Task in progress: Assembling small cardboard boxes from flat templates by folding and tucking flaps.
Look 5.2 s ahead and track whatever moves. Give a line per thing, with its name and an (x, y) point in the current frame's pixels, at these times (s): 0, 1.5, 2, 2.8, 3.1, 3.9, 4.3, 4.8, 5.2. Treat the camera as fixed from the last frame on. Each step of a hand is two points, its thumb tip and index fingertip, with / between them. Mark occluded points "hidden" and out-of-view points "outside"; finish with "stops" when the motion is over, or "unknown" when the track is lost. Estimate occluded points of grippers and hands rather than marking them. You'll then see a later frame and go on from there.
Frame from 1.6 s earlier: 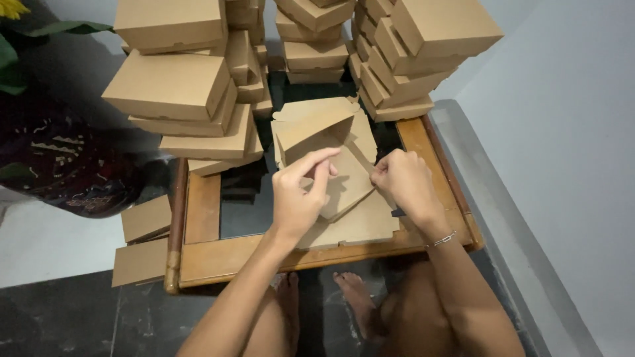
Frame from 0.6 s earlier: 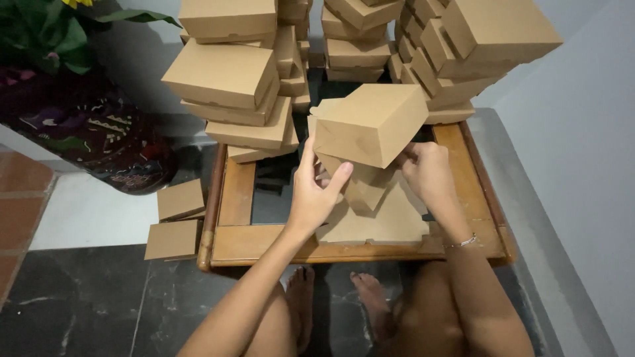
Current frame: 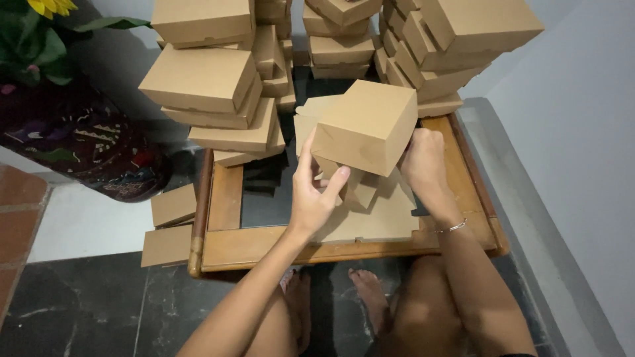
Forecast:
partly folded brown cardboard box: (365, 137) (371, 128) (369, 121) (356, 120) (360, 117) (394, 131) (399, 132) (408, 136) (407, 130)
left hand: (346, 168)/(317, 124) (341, 136)/(319, 121) (342, 143)/(322, 126) (313, 147)/(316, 126) (315, 144)/(315, 131) (366, 170)/(336, 133) (360, 163)/(339, 143) (335, 147)/(325, 147) (333, 146)/(337, 137)
right hand: (407, 146)/(401, 148) (402, 156)/(402, 152) (393, 155)/(395, 155) (370, 149)/(393, 137) (361, 143)/(379, 117) (360, 146)/(356, 145) (355, 151)/(354, 143) (358, 149)/(362, 136) (364, 138)/(357, 142)

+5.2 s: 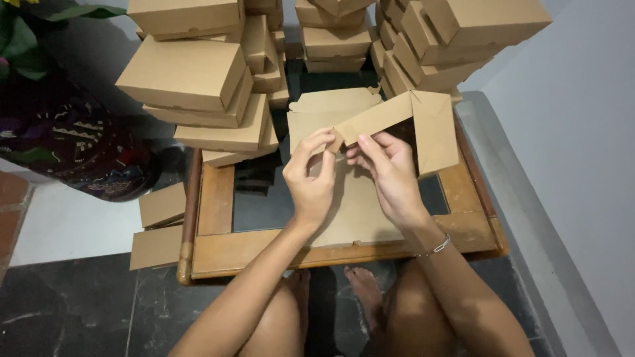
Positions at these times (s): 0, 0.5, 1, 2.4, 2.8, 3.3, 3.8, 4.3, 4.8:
partly folded brown cardboard box: (407, 127) (391, 128) (384, 119) (377, 113) (431, 126) (414, 130) (416, 146) (413, 148) (411, 148)
left hand: (328, 145)/(332, 135) (333, 146)/(344, 149) (342, 141)/(343, 145) (340, 142)/(341, 139) (371, 161)/(343, 123) (356, 159)/(352, 126) (340, 146)/(337, 139) (338, 142)/(339, 131) (338, 142)/(339, 130)
right hand: (361, 136)/(353, 139) (372, 128)/(364, 145) (356, 133)/(352, 138) (365, 134)/(364, 134) (377, 143)/(373, 139) (344, 154)/(350, 154) (362, 136)/(364, 139) (343, 147)/(347, 143) (351, 144)/(350, 144)

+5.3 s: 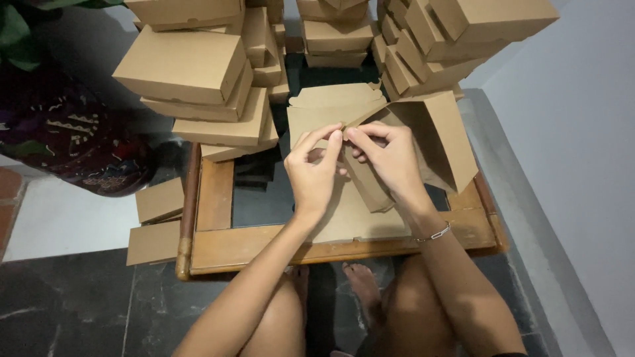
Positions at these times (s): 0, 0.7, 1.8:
partly folded brown cardboard box: (415, 144) (396, 110) (381, 114)
left hand: (338, 133)/(342, 125) (348, 141)/(362, 136) (336, 137)/(342, 131)
right hand: (348, 133)/(345, 138) (375, 122)/(370, 129) (359, 135)/(351, 141)

